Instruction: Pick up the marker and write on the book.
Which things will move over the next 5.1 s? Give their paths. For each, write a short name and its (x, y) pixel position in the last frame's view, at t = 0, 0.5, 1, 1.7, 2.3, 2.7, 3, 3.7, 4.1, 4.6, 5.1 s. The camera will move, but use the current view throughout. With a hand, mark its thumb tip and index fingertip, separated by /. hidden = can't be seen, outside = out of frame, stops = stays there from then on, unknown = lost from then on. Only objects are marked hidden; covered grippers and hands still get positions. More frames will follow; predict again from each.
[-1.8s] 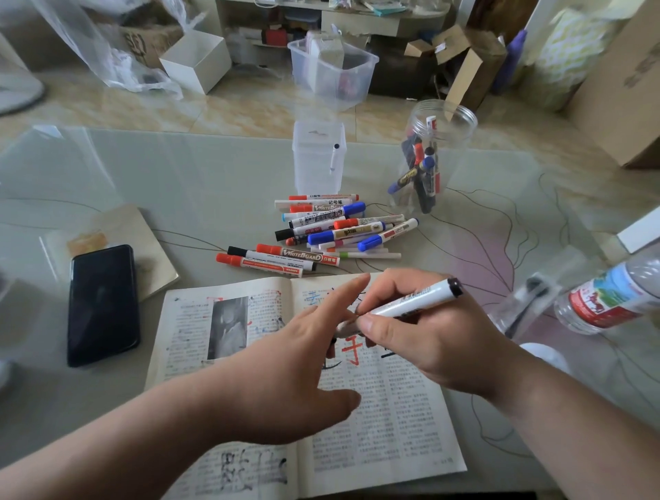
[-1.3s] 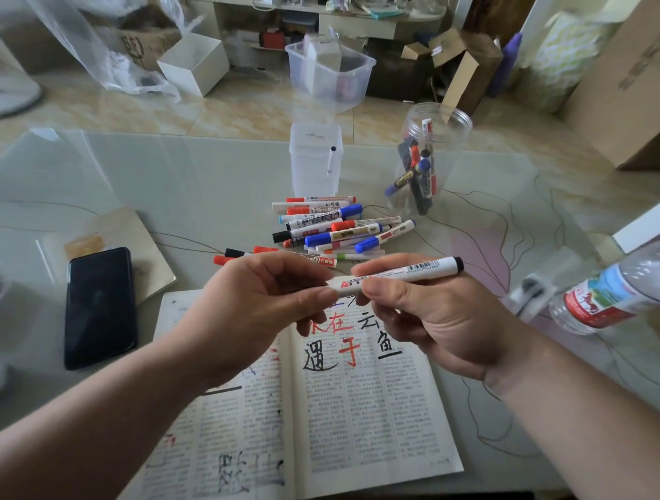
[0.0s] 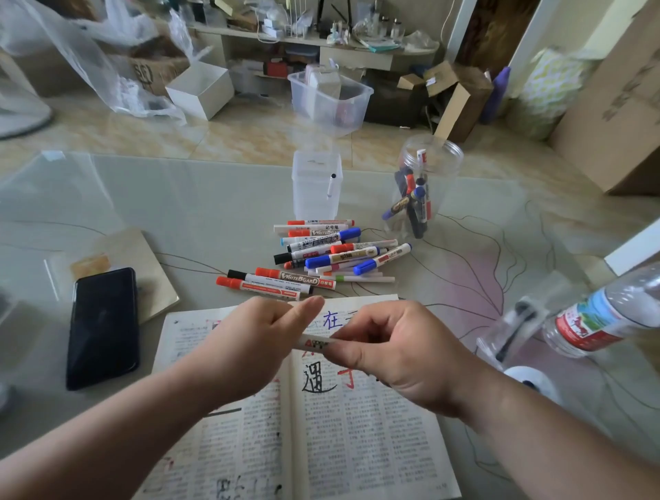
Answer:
white marker with black cap and red logo: (322, 344) (335, 292) (453, 123) hidden hidden hidden hidden hidden hidden hidden hidden
red WhiteBoard marker: (296, 278) (296, 278) (296, 278) (278, 278) (279, 273) (299, 354) (337, 375) (411, 328) (354, 392) (347, 394) (342, 399)
left hand: (321, 290)/(277, 348) (296, 280)/(292, 294) (309, 284)/(261, 322) (280, 342)/(250, 358) (282, 385)/(278, 336) (334, 353)/(337, 324) (347, 359)/(347, 371) (317, 406)/(316, 316) (331, 452)/(309, 327) (327, 465)/(308, 330) (326, 463)/(309, 329)
right hand: (327, 353)/(334, 355) (360, 293)/(356, 285) (467, 121)/(464, 111) (329, 297)/(322, 285) (328, 277)/(323, 279) (360, 324)/(361, 329) (347, 352)/(348, 349) (412, 292)/(432, 318) (334, 393)/(346, 394) (324, 396)/(329, 398) (319, 400)/(324, 400)

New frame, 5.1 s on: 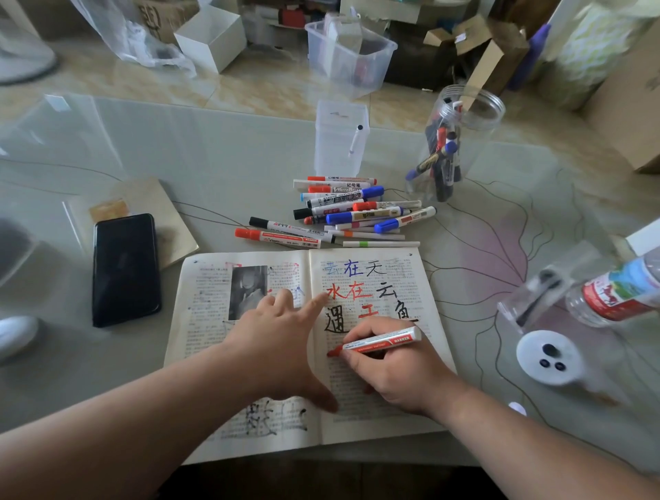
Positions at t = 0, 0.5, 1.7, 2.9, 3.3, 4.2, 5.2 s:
red WhiteBoard marker: (375, 342) (376, 341) (396, 325) (394, 333) (391, 340) (441, 296) (422, 277)
left hand: (346, 407)/(330, 283) (346, 406)/(330, 283) (347, 406)/(330, 283) (348, 406)/(331, 283) (348, 406)/(330, 283) (390, 372)/(369, 220) (380, 275)/(373, 290)
right hand: (341, 350)/(345, 350) (344, 346)/(349, 349) (363, 340)/(372, 343) (362, 344)/(372, 348) (360, 360)/(369, 360) (410, 302)/(411, 301) (401, 291)/(385, 274)

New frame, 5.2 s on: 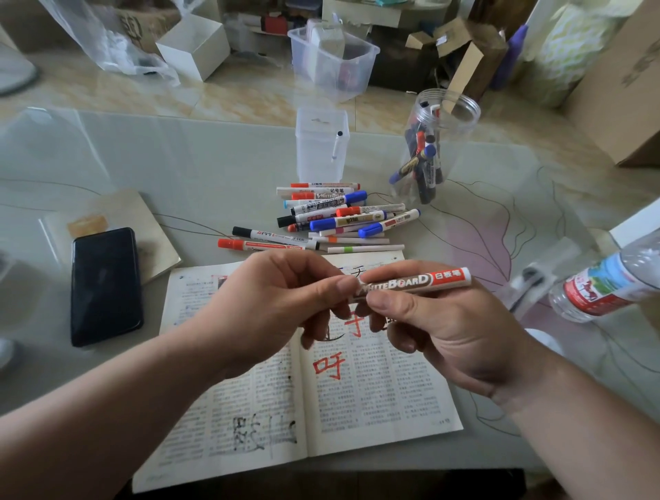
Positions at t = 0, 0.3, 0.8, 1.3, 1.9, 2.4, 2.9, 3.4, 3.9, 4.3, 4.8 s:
red WhiteBoard marker: (402, 282) (378, 274) (342, 301) (351, 269) (495, 80) (437, 169) stops
red-capped marker with red and white barrel: (258, 245) (258, 245) (258, 245) (258, 245) (258, 245) (258, 245) (249, 240) (252, 226) (434, 318) (455, 311) (457, 285)
left hand: (354, 284)/(350, 299) (334, 273)/(319, 276) (307, 226)/(304, 274) (319, 240)/(301, 276) (315, 241)/(274, 273) (303, 279)/(272, 294) (297, 318)/(271, 318) (289, 304)/(270, 299) (389, 332)/(371, 354) (408, 331)/(406, 344) (393, 361)/(370, 296)
right hand: (376, 300)/(361, 283) (396, 284)/(391, 275) (364, 305)/(381, 317) (378, 265)/(377, 260) (516, 57)/(520, 45) (422, 146)/(424, 130) (286, 247)/(273, 242) (281, 246)/(277, 240) (395, 324)/(397, 325) (393, 321)/(406, 334) (428, 291)/(418, 293)

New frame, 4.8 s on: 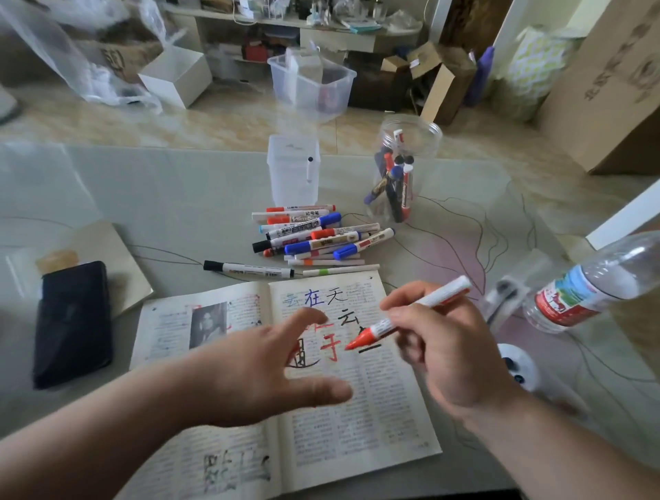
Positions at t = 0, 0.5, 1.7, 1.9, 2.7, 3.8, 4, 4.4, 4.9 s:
red-capped marker with red and white barrel: (408, 312) (363, 362) (369, 378) (368, 383) (381, 364) (382, 369) stops
left hand: (355, 390)/(339, 321) (311, 445)/(305, 320) stops
right hand: (391, 315)/(381, 318) (350, 366)/(350, 362) (341, 382)/(353, 384) (340, 391)/(351, 394) (355, 366)/(366, 369) (359, 379)/(375, 380) (356, 375)/(368, 376) (356, 374)/(368, 376) (358, 381)/(366, 381)

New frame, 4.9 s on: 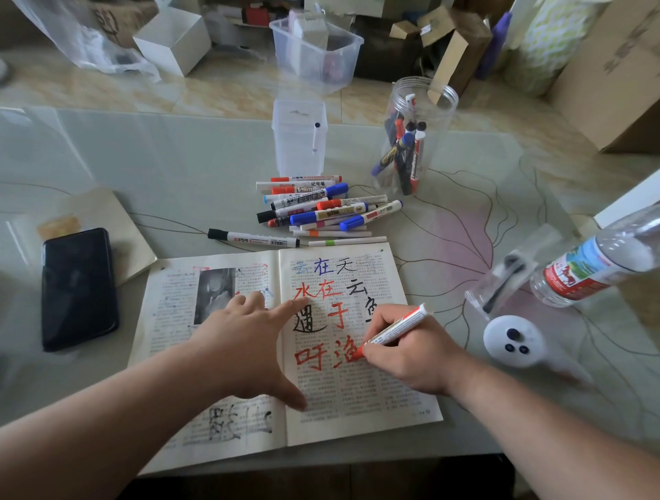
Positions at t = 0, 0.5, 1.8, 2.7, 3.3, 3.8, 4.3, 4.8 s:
red-capped marker with red and white barrel: (392, 332) (386, 340) (405, 286) (386, 273) (343, 291) (337, 246) (456, 56) hidden
left hand: (316, 404)/(311, 288) (316, 404)/(311, 287) (369, 408)/(353, 241) (337, 302)/(329, 304) (302, 242)/(296, 296) (307, 225)/(294, 261) (298, 248)/(279, 261) (282, 279)/(257, 292)
right hand: (364, 349)/(372, 349) (354, 358)/(361, 357) (362, 303)/(364, 305) (378, 276)/(373, 273) (331, 284)/(337, 294) (353, 237)/(361, 239) (473, 41)/(477, 50) (369, 172)/(365, 170)

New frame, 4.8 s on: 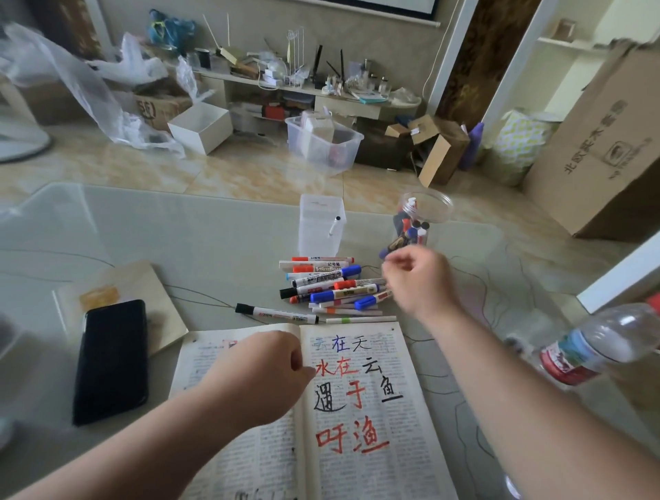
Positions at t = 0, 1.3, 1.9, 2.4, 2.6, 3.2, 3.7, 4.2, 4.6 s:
white marker with black cap and black print: (276, 313) (422, 386) (428, 383) (435, 381) (427, 384) (436, 395) (432, 404) (425, 404) (426, 407)
left hand: (314, 359)/(291, 372) (398, 401)/(400, 430) (407, 399)/(405, 410) (382, 454)/(368, 371) (356, 491)/(365, 377) (361, 494)/(372, 376) outside/(379, 387) stops
right hand: (386, 264)/(383, 262) (427, 382)/(430, 393) (402, 388)/(409, 397) (433, 373)/(425, 382) (422, 377)/(416, 385) (414, 391)/(415, 398) (399, 412)/(407, 414) (391, 412)/(401, 418) (393, 419)/(405, 424)

